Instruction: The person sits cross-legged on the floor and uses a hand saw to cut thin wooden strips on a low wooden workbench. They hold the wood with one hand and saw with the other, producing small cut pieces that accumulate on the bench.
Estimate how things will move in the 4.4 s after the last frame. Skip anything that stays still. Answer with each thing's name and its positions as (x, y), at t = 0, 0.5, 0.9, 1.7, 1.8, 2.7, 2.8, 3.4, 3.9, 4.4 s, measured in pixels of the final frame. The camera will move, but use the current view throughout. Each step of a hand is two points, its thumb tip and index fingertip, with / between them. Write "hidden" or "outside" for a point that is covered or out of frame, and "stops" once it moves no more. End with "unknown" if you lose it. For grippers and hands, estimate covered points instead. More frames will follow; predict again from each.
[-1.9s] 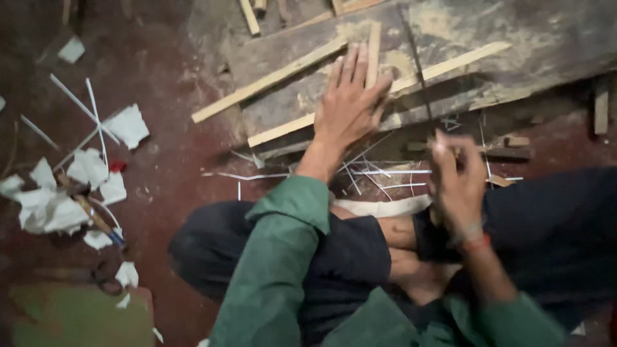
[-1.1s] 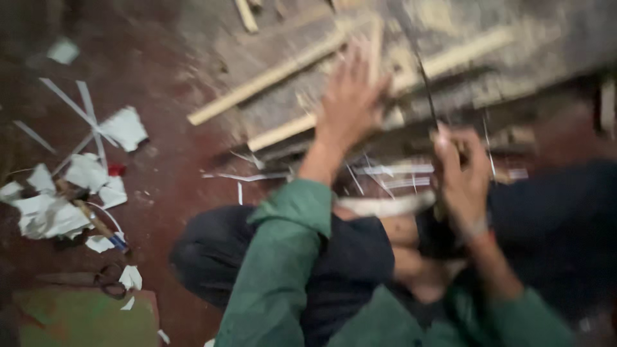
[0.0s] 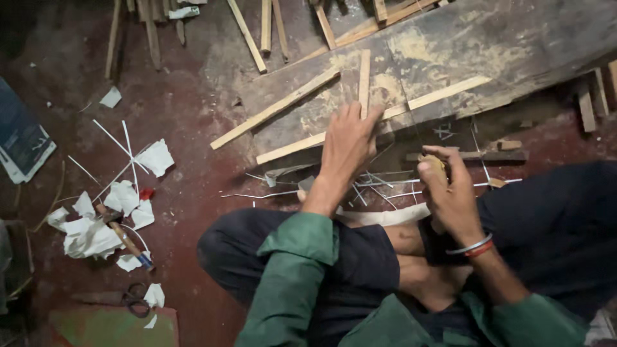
hand saw with wooden handle: (416, 135) (406, 126) (403, 126) (395, 121) (399, 121) (389, 91) (395, 108) (395, 92) (397, 88) (406, 115)
long wooden strip with angled tip: (378, 117) (364, 123) (363, 123) (356, 121) (357, 119) (362, 115) (361, 116) (357, 105) (365, 112) (365, 111)
left hand: (375, 127)/(380, 107) (338, 104)/(334, 120) (345, 108)/(339, 125) (341, 112)/(341, 130) (341, 111)/(341, 129) (343, 106)/(342, 120) (343, 104)/(339, 118) (338, 101)/(337, 116) (342, 101)/(334, 116) (341, 90)/(336, 87)
right hand: (415, 160)/(418, 144) (416, 168)/(425, 150) (411, 170)/(416, 154) (404, 163)/(411, 163) (400, 156)/(404, 154) (402, 126)/(406, 127) (409, 130)/(406, 131) (417, 137)/(416, 142) (415, 129)/(412, 135) (414, 129)/(416, 133)

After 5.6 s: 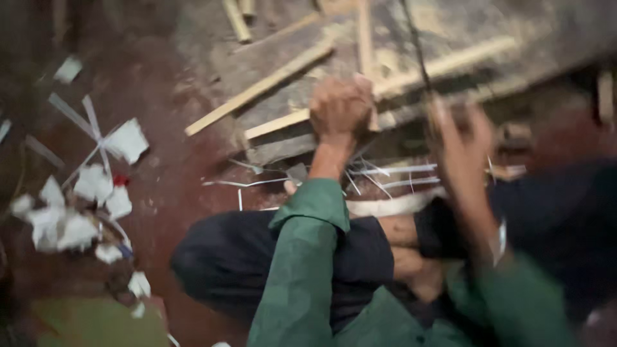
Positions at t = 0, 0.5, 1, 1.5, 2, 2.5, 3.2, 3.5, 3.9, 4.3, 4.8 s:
hand saw with wooden handle: (423, 71) (429, 99) (409, 55) (422, 82) (429, 94) (423, 76) (421, 92) (414, 87) (415, 90) (417, 100) (419, 92)
long wooden strip with angled tip: (381, 89) (378, 87) (368, 80) (377, 91) (378, 87) (384, 95) (381, 111) (374, 109) (373, 105) (370, 101) (372, 93)
left hand: (354, 73)/(345, 90) (346, 63)/(336, 71) (353, 80)/(347, 97) (349, 77)/(339, 98) (352, 69)/(344, 82) (355, 90)/(351, 108) (341, 90)/(336, 80) (330, 79)/(325, 77) (332, 78)/(331, 80) (329, 79)/(328, 73) (330, 74)/(330, 75)
right hand: (439, 120)/(438, 126) (442, 117)/(440, 122) (434, 115)/(434, 126) (444, 120)/(439, 120) (439, 123)/(439, 128) (446, 122)/(443, 121) (437, 127)/(434, 126) (439, 139)/(435, 133) (432, 136)/(432, 135) (433, 140)/(432, 141) (444, 125)/(442, 125)

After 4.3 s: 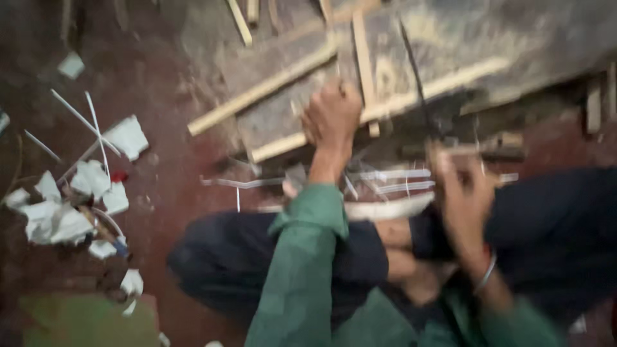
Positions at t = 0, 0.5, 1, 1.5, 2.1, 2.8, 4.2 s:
hand saw with wooden handle: (425, 112) (428, 103) (417, 76) (429, 116) (423, 114) (425, 89) (427, 82)
long wooden strip with angled tip: (379, 110) (381, 103) (385, 103) (381, 105) (376, 102) (383, 117) (388, 99)
left hand: (340, 87)/(338, 81) (341, 81)/(340, 82) (343, 94)/(339, 96) (333, 88)/(331, 85) (338, 86)/(336, 86) (344, 77)/(343, 82) (348, 77)/(343, 79)
right hand: (439, 151)/(437, 152) (451, 137)/(448, 137) (445, 126)/(442, 129) (445, 144)/(442, 146) (448, 158)/(443, 155) (432, 125)/(429, 126) (447, 140)/(445, 137)

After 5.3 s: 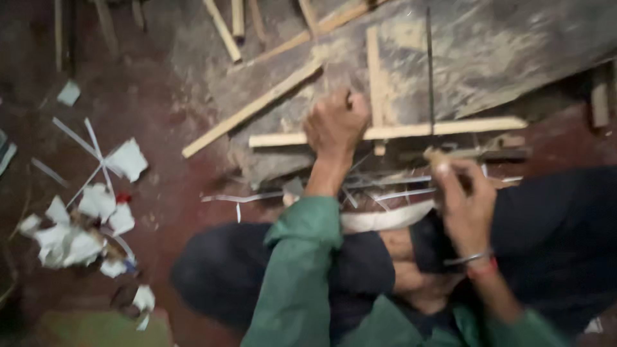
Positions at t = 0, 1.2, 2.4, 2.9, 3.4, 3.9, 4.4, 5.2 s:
hand saw with wooden handle: (432, 116) (410, 81) (405, 111) (394, 82) (416, 125) (390, 85) (402, 96) (416, 119)
long wooden strip with angled tip: (388, 132) (377, 108) (363, 115) (363, 107) (364, 109) (361, 105) (370, 113) (368, 111)
left hand: (345, 83)/(342, 79) (325, 92)/(327, 94) (334, 92)/(331, 105) (334, 98)/(331, 109) (330, 87)/(330, 109) (337, 104)/(333, 115) (334, 102)/(330, 122) (333, 91)/(332, 106)
right hand: (439, 140)/(435, 139) (423, 127)/(422, 124) (427, 155)/(427, 158) (419, 124)/(420, 128) (434, 141)/(432, 140) (421, 133)/(426, 133) (420, 125)/(421, 128) (432, 144)/(428, 140)

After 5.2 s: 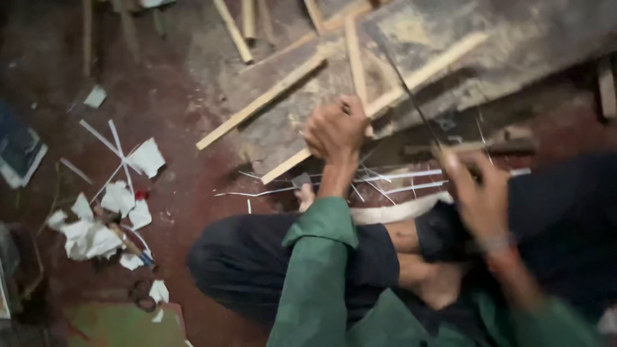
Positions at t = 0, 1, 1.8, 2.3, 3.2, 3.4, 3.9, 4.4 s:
hand saw with wooden handle: (422, 116) (423, 114) (426, 123) (400, 76) (401, 71) (414, 97) (421, 105) (395, 62)
long wooden strip with angled tip: (375, 107) (375, 104) (372, 107) (367, 94) (370, 88) (375, 106) (375, 101) (365, 90)
left hand: (340, 88)/(339, 102) (352, 91)/(348, 100) (344, 85)/(338, 98) (343, 96)/(337, 111) (346, 91)/(342, 104) (344, 90)/(337, 104) (344, 81)/(337, 95) (345, 88)/(339, 101)
right hand: (438, 141)/(434, 137) (447, 156)/(442, 152) (442, 146)/(436, 142) (425, 121)/(426, 125) (426, 118)/(428, 116) (434, 130)/(432, 118) (437, 143)/(432, 138) (431, 113)/(433, 116)

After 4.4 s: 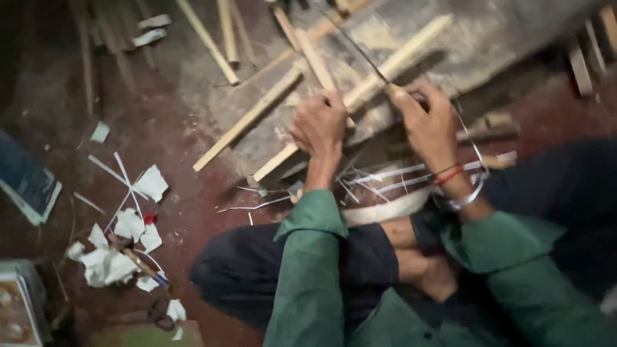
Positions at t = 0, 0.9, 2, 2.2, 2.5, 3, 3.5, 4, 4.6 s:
hand saw with wooden handle: (376, 69) (374, 70) (401, 105) (403, 104) (402, 110) (393, 97) (392, 93) (421, 121) (396, 111)
long wooden strip with angled tip: (354, 98) (356, 99) (366, 106) (362, 103) (359, 109) (356, 96) (357, 102) (381, 116) (363, 108)
left hand: (334, 98)/(332, 111) (331, 98)/(332, 113) (330, 95)/(326, 108) (337, 96)/(333, 105) (335, 90)/(328, 102) (332, 102)/(335, 123) (335, 99)/(330, 112) (357, 100)/(351, 112) (337, 96)/(333, 104)
right hand: (415, 114)/(418, 117) (410, 113)/(419, 110) (414, 134)/(415, 138) (426, 120)/(430, 119) (424, 127)/(425, 121) (421, 135)/(422, 139) (420, 128)/(422, 131) (411, 106)/(419, 105) (407, 144)/(409, 146)

